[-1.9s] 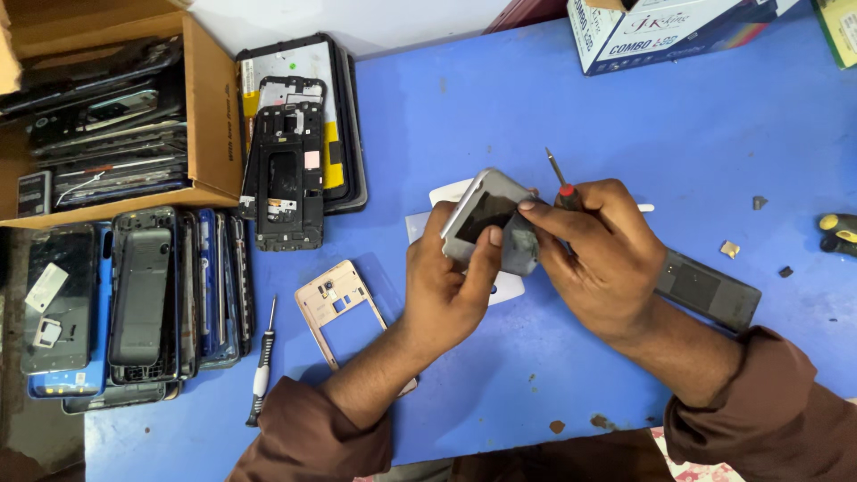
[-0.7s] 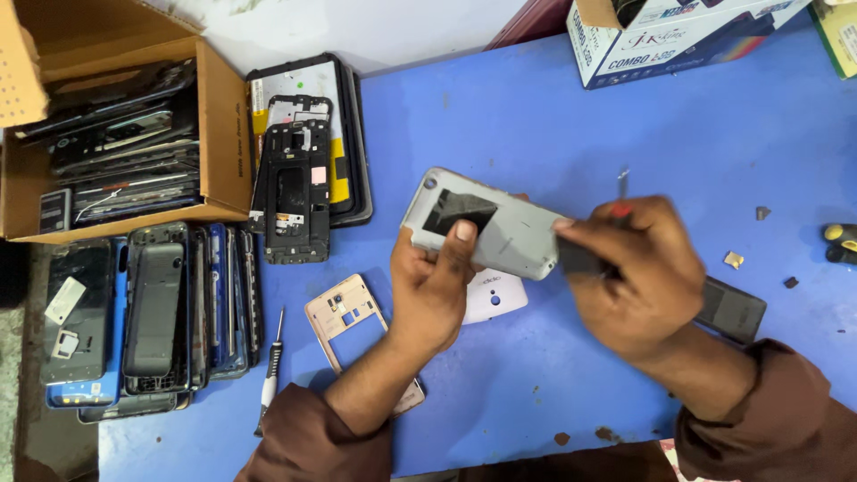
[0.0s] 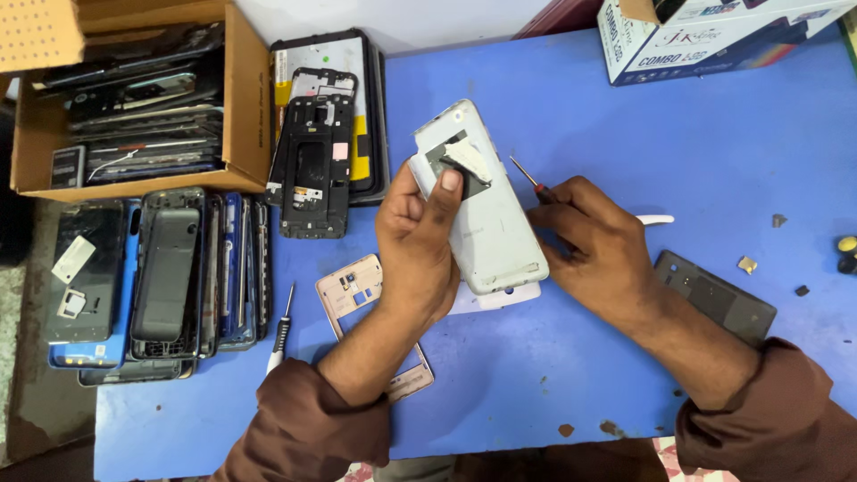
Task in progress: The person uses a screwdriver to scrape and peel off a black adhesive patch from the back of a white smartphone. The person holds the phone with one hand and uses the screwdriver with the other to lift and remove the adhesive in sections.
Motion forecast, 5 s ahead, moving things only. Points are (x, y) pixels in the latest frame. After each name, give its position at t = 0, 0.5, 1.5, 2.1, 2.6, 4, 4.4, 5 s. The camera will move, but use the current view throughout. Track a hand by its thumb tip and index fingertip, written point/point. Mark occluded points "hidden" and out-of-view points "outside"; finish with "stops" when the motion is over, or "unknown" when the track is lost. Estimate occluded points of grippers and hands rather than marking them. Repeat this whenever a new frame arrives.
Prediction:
white phone back cover: (479, 198) (512, 212) (509, 208) (504, 214) (505, 213) (505, 216) (501, 218) (500, 221)
red and black screwdriver: (544, 194) (569, 243) (561, 231) (553, 226) (550, 223) (554, 227) (550, 223) (546, 222)
black adhesive patch: (458, 165) (504, 184) (504, 186) (498, 188) (498, 189) (500, 188) (496, 193) (494, 193)
left hand: (453, 173)/(458, 155) (506, 197)/(484, 159) (529, 225)/(520, 211) (522, 224)/(508, 216) (519, 224)/(503, 213) (533, 231)/(508, 197) (521, 224)/(508, 212) (500, 215)/(491, 210)
right hand: (530, 227)/(532, 211) (532, 244)/(533, 242) (533, 250)/(532, 229) (526, 256)/(528, 234) (525, 257)/(530, 235) (531, 258)/(529, 240) stops

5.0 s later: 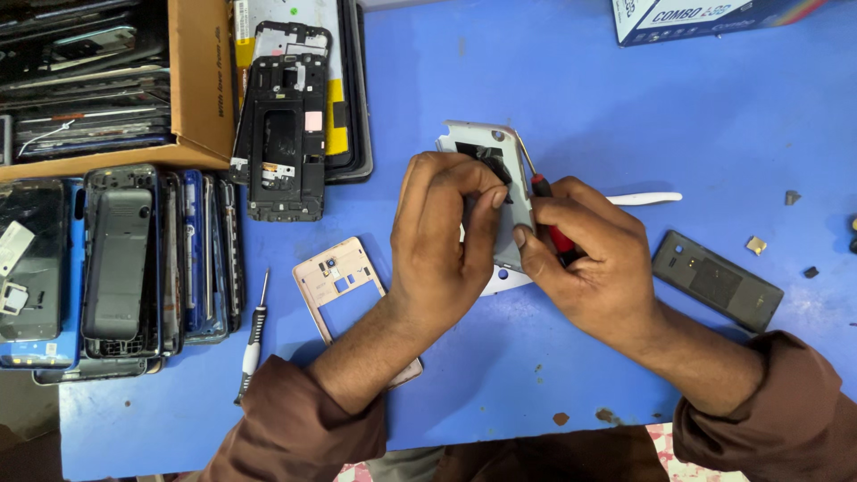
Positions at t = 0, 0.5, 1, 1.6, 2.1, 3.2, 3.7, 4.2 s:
white phone back cover: (493, 194) (495, 195) (497, 196) (505, 189) (496, 194) (493, 206) (501, 212) (504, 210)
red and black screwdriver: (544, 194) (544, 194) (546, 191) (561, 203) (552, 190) (542, 196) (551, 207) (554, 240)
black adhesive patch: (486, 162) (487, 169) (488, 166) (496, 161) (486, 165) (490, 184) stops
left hand: (493, 187)/(485, 182) (478, 177)/(473, 178) (463, 167)/(462, 173) (494, 183)/(466, 149) (507, 179)/(484, 173) (479, 171)/(469, 174) (489, 179)/(479, 190) (504, 191)/(486, 197)
right hand: (520, 234)/(524, 218) (519, 232)/(523, 218) (525, 229)/(522, 216) (528, 223)/(532, 215) (528, 227)/(533, 213) (522, 234)/(523, 219) (521, 239)/(525, 229) (519, 244)/(528, 237)

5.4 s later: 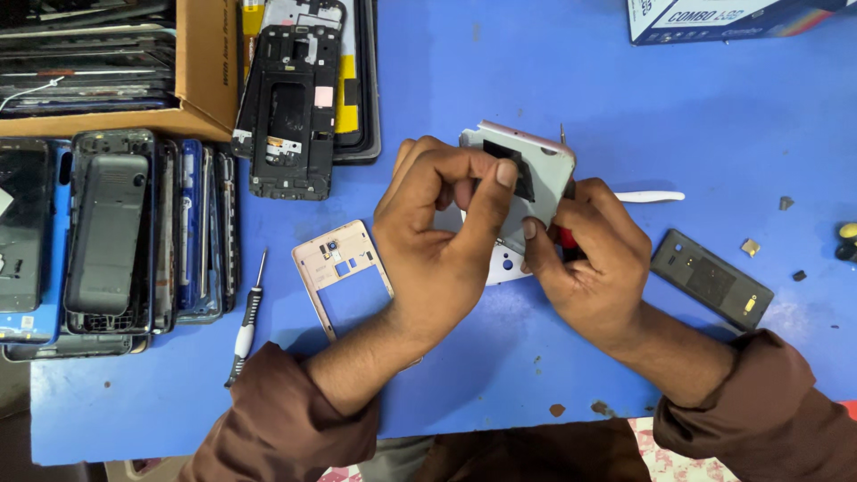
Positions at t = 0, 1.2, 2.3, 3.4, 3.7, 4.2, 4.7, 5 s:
white phone back cover: (518, 187) (541, 184) (528, 163) (538, 143) (521, 143) (517, 147) (519, 148) (527, 145)
red and black screwdriver: (568, 221) (566, 228) (542, 214) (576, 139) (555, 138) (556, 151) (562, 149) (568, 117)
black adhesive patch: (513, 167) (537, 166) (565, 176) (586, 171) (565, 174) (560, 180) (572, 186) (563, 185)
left hand: (508, 172)/(494, 186) (534, 192)/(525, 184) (558, 206)/(551, 200) (579, 226)/(582, 166) (577, 223)/(572, 180) (569, 220)/(569, 197) (581, 226)/(570, 202) (572, 216)/(560, 200)
right hand: (529, 220)/(539, 208) (532, 225)/(537, 210) (592, 211)/(548, 192) (591, 216)/(554, 163) (556, 245)/(542, 237) (552, 256)/(539, 208) (556, 263)/(541, 241) (549, 274)/(537, 242)

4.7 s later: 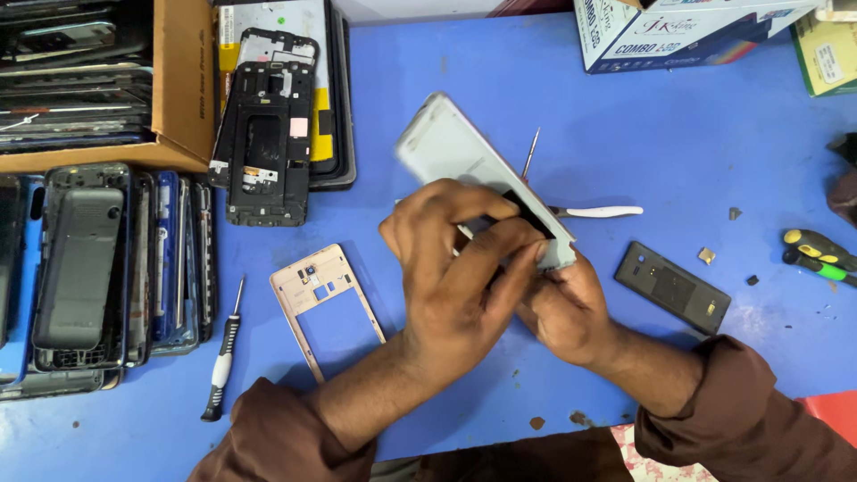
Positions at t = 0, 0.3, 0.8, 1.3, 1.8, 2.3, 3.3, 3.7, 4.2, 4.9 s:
white phone back cover: (482, 181) (488, 178) (503, 169) (508, 166) (516, 169) (523, 157) stops
red and black screwdriver: (524, 179) (525, 151) (518, 279) (518, 284) (522, 286) (527, 273) (511, 276) (509, 276) (520, 267) (520, 272)
black adhesive patch: (528, 213) (520, 212) (524, 213) (523, 213) (524, 213) (519, 206) (514, 205) (512, 205) (523, 201) (523, 202)
left hand: (539, 249)/(526, 228) (531, 240)/(518, 227) (534, 238)/(524, 234) (523, 237)/(520, 233) (522, 234)/(516, 231) (541, 258)/(519, 201) (520, 226)/(509, 228) (514, 224)/(497, 232) (540, 245)/(525, 211) (516, 230)/(516, 230)
right hand: (526, 286)/(511, 266) (519, 296)/(506, 266) (563, 219)/(514, 186) (561, 218)/(512, 197) (569, 230)/(515, 189) (567, 222)/(523, 176) (552, 228)/(510, 182) (551, 232)/(514, 180) (564, 223)/(531, 167) (554, 227)/(520, 176)

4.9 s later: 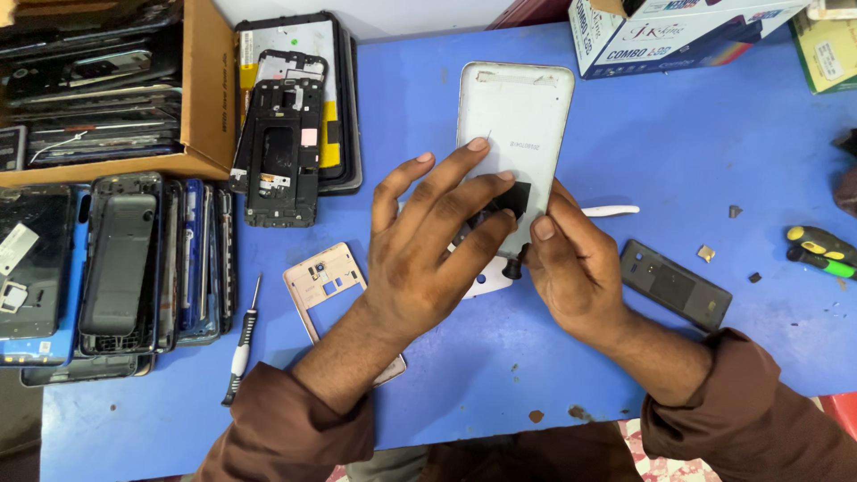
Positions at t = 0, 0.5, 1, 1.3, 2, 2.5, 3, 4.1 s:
white phone back cover: (510, 155) (496, 166) (484, 174) (481, 180) (484, 172) (482, 172) (491, 167) (515, 164)
red and black screwdriver: (513, 268) (509, 275) (508, 278) (506, 281) (517, 270) (536, 172) (545, 167) (575, 154)
black adhesive patch: (509, 199) (502, 203) (487, 205) (493, 210) (484, 199) (481, 197) (487, 198) (518, 204)
left hand: (503, 225)/(502, 225) (494, 224)/(495, 219) (492, 218)/(489, 205) (475, 206)/(471, 196) (471, 191)/(461, 180) (471, 192)/(459, 185) (477, 200)/(464, 190) (492, 236)/(477, 224)
right hand: (544, 225)/(512, 177) (536, 225)/(501, 193) (531, 229)/(495, 197) (527, 231)/(490, 202) (539, 215)/(506, 190) (547, 212)/(510, 190) (557, 206)/(514, 184) (587, 198)/(556, 166)

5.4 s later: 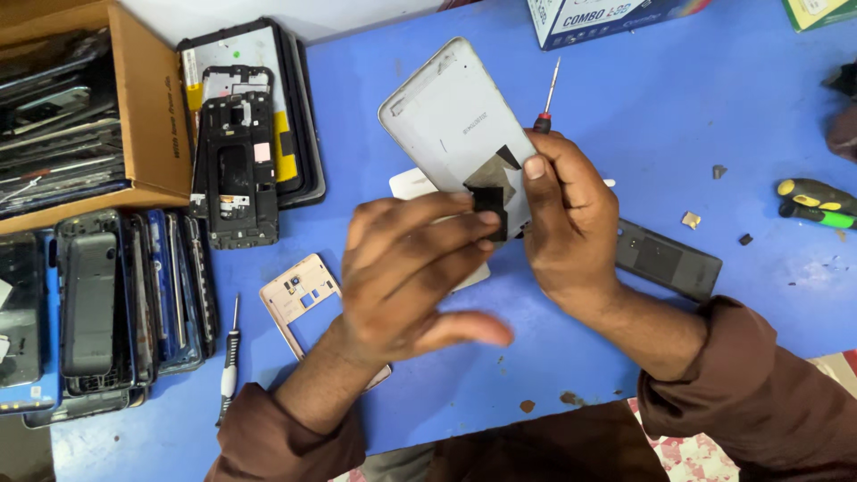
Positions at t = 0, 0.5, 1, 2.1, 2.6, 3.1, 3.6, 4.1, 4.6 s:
white phone back cover: (462, 138) (431, 175) (449, 240) (458, 254) (453, 250) (424, 213) (374, 180) (376, 184) (367, 175)
red and black screwdriver: (542, 125) (525, 134) (522, 239) (510, 270) (524, 274) (520, 252) (539, 171) (496, 199) (499, 187)
black adhesive patch: (487, 212) (462, 231) (441, 297) (453, 304) (455, 291) (461, 301) (457, 260) (452, 271) (453, 256)
left hand: (508, 326)/(476, 254) (403, 174)/(415, 165) (432, 201)/(444, 194) (452, 215)/(445, 243) (442, 210)/(438, 233) (399, 181)/(414, 166) (331, 154)/(354, 143) (331, 162)/(352, 146) (317, 160)/(339, 146)
right hand: (532, 162)/(512, 146) (499, 179)/(489, 145) (460, 263)/(447, 271) (449, 277)/(450, 271) (471, 273)/(468, 289) (465, 275)/(472, 280) (480, 208)/(482, 195) (454, 272)/(462, 241) (475, 227)/(473, 216)

